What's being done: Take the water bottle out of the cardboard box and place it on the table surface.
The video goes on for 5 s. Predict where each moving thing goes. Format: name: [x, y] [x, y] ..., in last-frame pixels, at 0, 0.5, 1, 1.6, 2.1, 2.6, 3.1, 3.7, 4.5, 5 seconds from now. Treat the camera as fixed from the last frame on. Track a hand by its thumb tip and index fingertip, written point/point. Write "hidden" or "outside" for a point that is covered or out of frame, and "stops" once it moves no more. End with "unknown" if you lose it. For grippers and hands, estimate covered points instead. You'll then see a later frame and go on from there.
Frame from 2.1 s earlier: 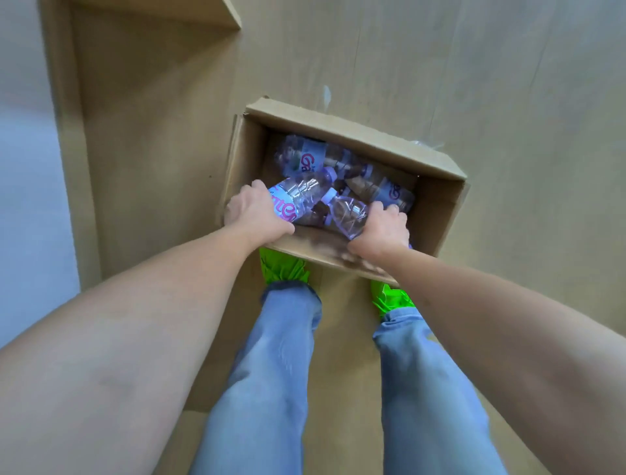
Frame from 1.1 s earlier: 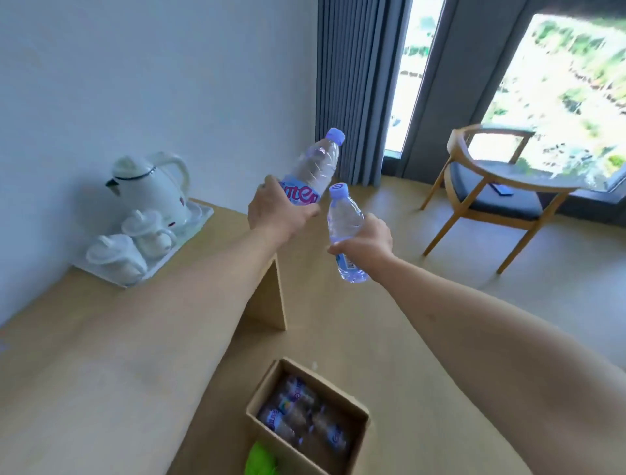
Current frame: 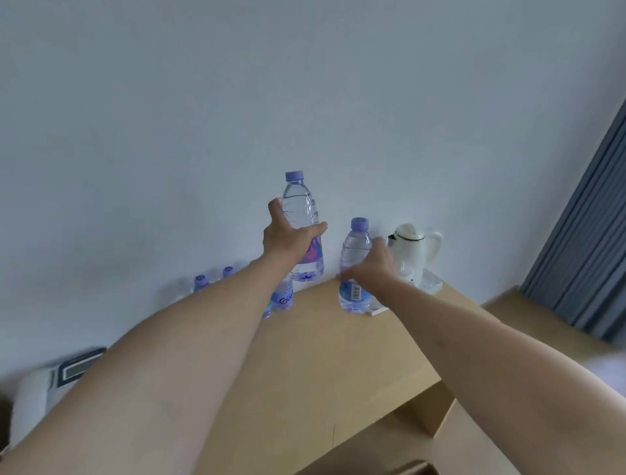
clear water bottle with purple cap: [302, 227] [277, 267] [277, 282] [278, 289] [279, 291] [278, 290] [272, 305] [272, 305] hidden hidden
clear water bottle with purple cap: [356, 265] [307, 281] [293, 289] [291, 290] [291, 290] [292, 289] [294, 296] [294, 296] hidden hidden
left hand: [325, 222]/[290, 203] [289, 277]/[267, 256] [274, 298]/[266, 271] [267, 302]/[271, 277] [261, 297]/[268, 283] [271, 296]/[270, 277] [304, 271]/[294, 241] [466, 335]/[461, 288] outside/[575, 434] outside
right hand: [336, 276]/[365, 252] [296, 293]/[310, 272] [290, 300]/[295, 286] [284, 303]/[293, 283] [293, 297]/[296, 282] [290, 290]/[294, 280] [315, 286]/[326, 250] [460, 364]/[497, 318] outside outside

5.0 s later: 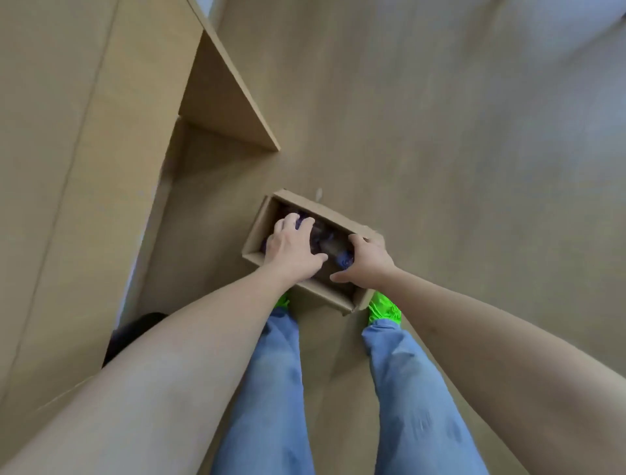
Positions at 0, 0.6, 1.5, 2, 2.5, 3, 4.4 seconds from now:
left hand: [326, 253]/[309, 218] [314, 248]/[316, 229] [301, 233]/[315, 222] [294, 230]/[312, 222] [287, 234]/[304, 221] [288, 239]/[296, 215] unknown
right hand: [328, 278]/[350, 242] [324, 268]/[342, 250] [331, 268]/[345, 252] [329, 271]/[342, 256] [329, 272]/[341, 257] [331, 269]/[348, 254] unknown

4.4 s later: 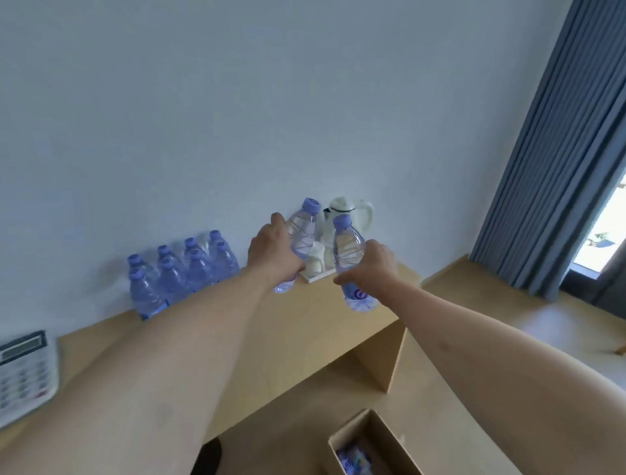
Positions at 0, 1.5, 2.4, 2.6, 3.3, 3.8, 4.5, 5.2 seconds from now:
clear water bottle with purple cap: [296, 243] [151, 317] [150, 314] stops
clear water bottle with purple cap: [352, 263] [181, 304] [174, 298] stops
left hand: [296, 260]/[281, 235] [164, 325]/[134, 313] [152, 312]/[128, 290] [153, 302]/[137, 269] [371, 325]/[367, 288] [436, 412]/[433, 379] [369, 461]/[371, 442] outside/[375, 471]
right hand: [334, 281]/[359, 260] [175, 321]/[184, 303] [182, 318]/[197, 288] [191, 312]/[208, 278] [385, 350]/[408, 315] [449, 442]/[470, 422] outside outside

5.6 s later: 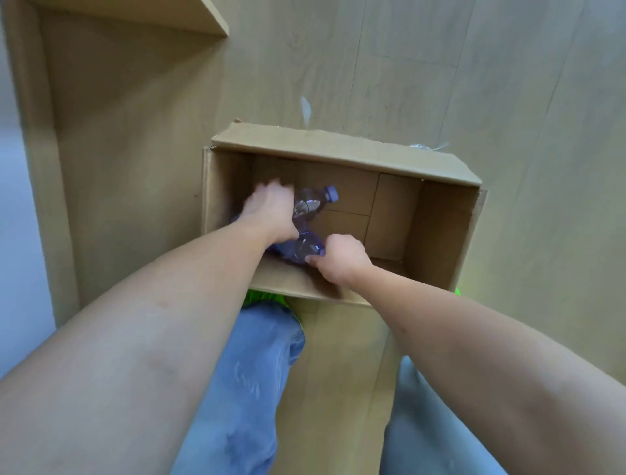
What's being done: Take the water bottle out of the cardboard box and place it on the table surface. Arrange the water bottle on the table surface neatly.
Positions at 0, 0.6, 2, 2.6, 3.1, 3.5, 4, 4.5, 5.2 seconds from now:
clear water bottle with purple cap: [295, 210] [320, 221] hidden hidden hidden hidden hidden hidden hidden
clear water bottle with purple cap: [298, 247] [436, 288] hidden hidden hidden hidden hidden hidden hidden
left hand: [296, 236]/[286, 203] [350, 297]/[275, 184] unknown
right hand: [307, 256]/[324, 256] [474, 301]/[537, 331] unknown

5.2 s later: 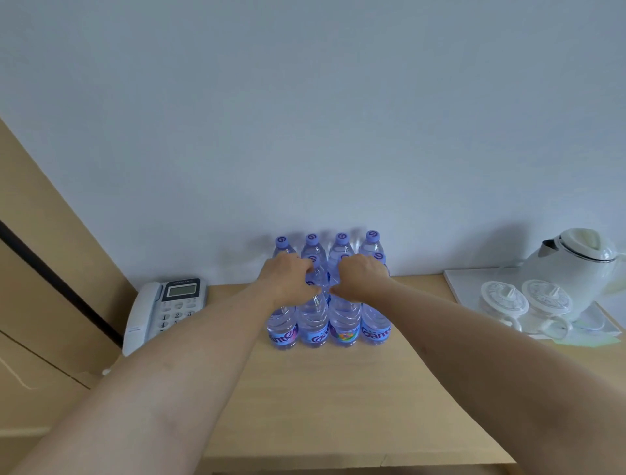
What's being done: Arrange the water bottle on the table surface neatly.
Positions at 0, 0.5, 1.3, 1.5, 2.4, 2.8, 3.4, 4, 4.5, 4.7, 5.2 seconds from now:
left hand: [318, 286]/[307, 275] [320, 281]/[307, 274] [310, 274]/[300, 268] [310, 275]/[300, 271] [293, 271]/[290, 265] [278, 270]/[272, 266] [278, 272]/[273, 264] [276, 271]/[270, 264] [278, 270]/[273, 262] [273, 271]/[272, 259] [256, 269]/[261, 259]
right hand: [331, 287]/[349, 282] [348, 290]/[338, 286] [343, 289]/[333, 279] [346, 293]/[337, 280] [319, 289]/[316, 283] [301, 292]/[317, 287] [301, 295]/[320, 289] [315, 289]/[317, 290] [315, 281]/[300, 286] [315, 282]/[300, 290] [270, 297]/[278, 279]

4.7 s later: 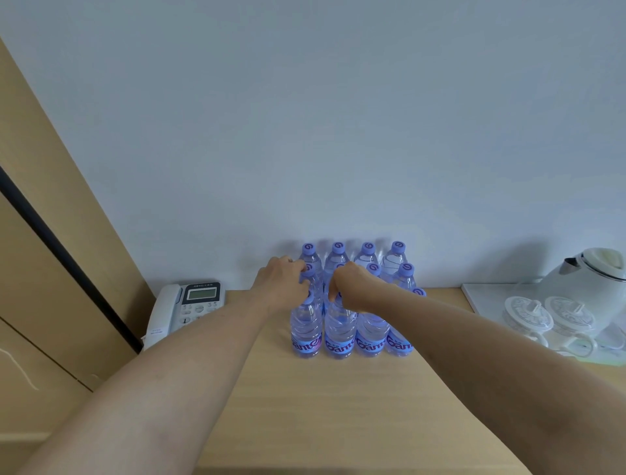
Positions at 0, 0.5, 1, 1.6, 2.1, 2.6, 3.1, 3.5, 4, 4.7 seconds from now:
clear water bottle with purple cap: [309, 273] [309, 273] [309, 273] [309, 273] [309, 273] [306, 287] stops
left hand: [306, 278]/[303, 266] [289, 275]/[292, 265] [273, 273]/[275, 266] [271, 274]/[275, 267] [276, 277]/[280, 269] [272, 260]/[274, 252] stops
right hand: [349, 290]/[333, 297] [304, 303]/[310, 286] [313, 297]/[317, 295] [312, 298]/[315, 292] [307, 304]/[309, 282] [296, 266]/[309, 259] [307, 274]/[312, 263] [295, 272]/[310, 266] [296, 276]/[309, 265] [312, 272]/[308, 267]

